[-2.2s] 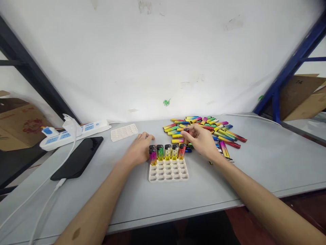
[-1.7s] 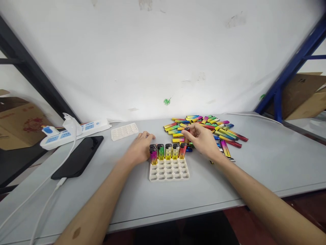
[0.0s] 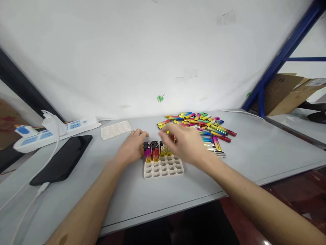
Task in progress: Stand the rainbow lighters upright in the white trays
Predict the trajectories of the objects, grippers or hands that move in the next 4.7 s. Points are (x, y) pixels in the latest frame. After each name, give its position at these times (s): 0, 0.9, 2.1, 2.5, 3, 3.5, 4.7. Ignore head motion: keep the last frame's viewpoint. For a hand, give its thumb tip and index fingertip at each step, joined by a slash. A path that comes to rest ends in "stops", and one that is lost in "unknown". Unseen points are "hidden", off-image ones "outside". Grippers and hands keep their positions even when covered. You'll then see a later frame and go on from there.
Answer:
silver and gold lighter: hidden hidden (184, 125) (193, 130) (193, 128) (188, 124) (183, 130)
left hand: (145, 148)/(149, 139) (143, 151)/(148, 138) (151, 140)/(150, 138) (151, 143)/(150, 139) (151, 136)/(149, 136) (153, 137)/(150, 138) (153, 139)/(151, 139)
right hand: (162, 132)/(164, 134) (177, 133)/(178, 133) (191, 115)/(190, 117) (191, 117)/(190, 119) (190, 117)/(188, 116) (189, 112)/(186, 122) (180, 120)/(182, 127)

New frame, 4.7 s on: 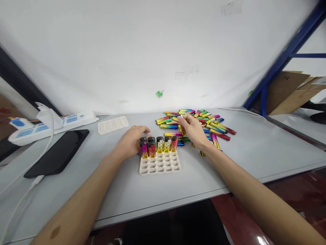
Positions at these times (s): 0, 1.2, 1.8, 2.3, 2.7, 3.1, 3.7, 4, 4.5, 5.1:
silver and gold lighter: (182, 127) (159, 148) stops
blue and gold lighter: (180, 144) (180, 144) (180, 144) (180, 144) (174, 126) (185, 123) (186, 123) (186, 124) (187, 124) (183, 120)
left hand: (150, 135)/(149, 135) (148, 145)/(150, 137) (148, 141)/(150, 136) stops
right hand: (179, 116)/(180, 124) (157, 148)/(158, 143) (177, 124)/(178, 131) (175, 147)/(178, 146) (174, 129)/(173, 125) (182, 112)/(176, 117) (184, 112)/(185, 129) (185, 117)/(188, 130) (185, 114)/(189, 129) (186, 112)/(189, 119)

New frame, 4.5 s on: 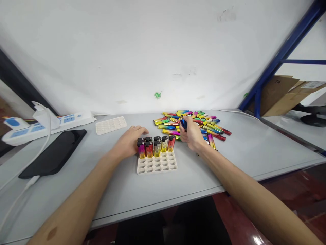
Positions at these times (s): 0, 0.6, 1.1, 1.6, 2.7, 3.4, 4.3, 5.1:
blue and gold lighter: (184, 125) (180, 121) (166, 145) (163, 148) stops
blue and gold lighter: hidden hidden (199, 135) (199, 135) (200, 132) (178, 122) (185, 130) (185, 126)
left hand: (144, 143)/(148, 136) (144, 143)/(148, 137) (148, 136)/(148, 136) stops
right hand: (182, 115)/(186, 129) (182, 113)/(185, 120) (164, 151)/(167, 147) (161, 151)/(163, 148) (202, 132)/(201, 131) (178, 111)/(172, 120) (184, 119)/(185, 135) (187, 114)/(181, 129)

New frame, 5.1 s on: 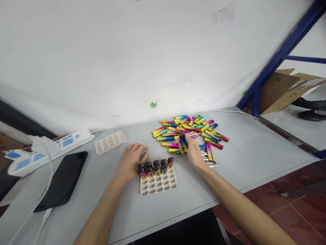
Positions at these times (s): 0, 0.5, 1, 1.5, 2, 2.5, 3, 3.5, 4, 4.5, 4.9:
blue and gold lighter: (183, 143) (179, 164) (174, 168) stops
silver and gold lighter: hidden hidden hidden hidden hidden hidden hidden (178, 136) (184, 137) (185, 138) (189, 142)
silver and gold lighter: (209, 165) (207, 165) (206, 165) (204, 166) (202, 156) (200, 151) (200, 149) hidden hidden hidden hidden
right hand: (185, 132)/(179, 147) (181, 163)/(182, 160) (176, 169)/(174, 166) (187, 168)/(188, 154) (190, 155)/(191, 143) (188, 149)/(193, 147) (186, 145)/(185, 136) (176, 141)/(174, 131) (181, 139)/(184, 137) (186, 136)/(184, 138) (187, 133)/(187, 139)

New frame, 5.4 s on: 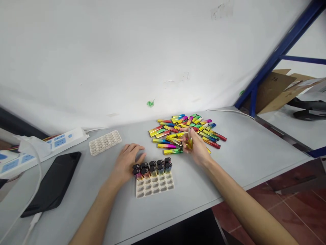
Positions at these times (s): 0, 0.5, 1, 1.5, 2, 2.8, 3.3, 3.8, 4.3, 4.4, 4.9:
silver and gold lighter: (190, 140) (193, 140) (194, 139) (178, 151) (140, 186) (138, 180) stops
right hand: (188, 129)/(185, 134) (191, 131)/(192, 147) (192, 130)/(193, 146) (176, 145)/(180, 145) (138, 192)/(139, 185) (144, 176)/(144, 169) (169, 142)/(172, 140) (178, 129)/(183, 133) (176, 134)/(172, 133) (176, 136)/(173, 135) (178, 130)/(172, 134)

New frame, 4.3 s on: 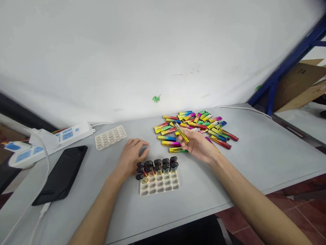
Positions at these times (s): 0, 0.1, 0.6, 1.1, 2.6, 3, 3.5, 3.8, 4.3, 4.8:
silver and gold lighter: (182, 133) (182, 133) (186, 133) (191, 135) (182, 142) (155, 177) (152, 176) stops
green and gold lighter: (178, 150) (178, 150) (178, 150) (178, 150) (178, 150) (178, 150) (178, 150) (178, 150) (189, 147) (187, 147)
right hand: (183, 132)/(179, 131) (184, 133)/(179, 132) (186, 128)/(178, 131) (189, 126)/(189, 140) (177, 141)/(179, 141) (150, 185)/(152, 180) (147, 181)/(156, 184) (177, 144)/(179, 145) (184, 145)/(189, 142) (182, 136)/(182, 138)

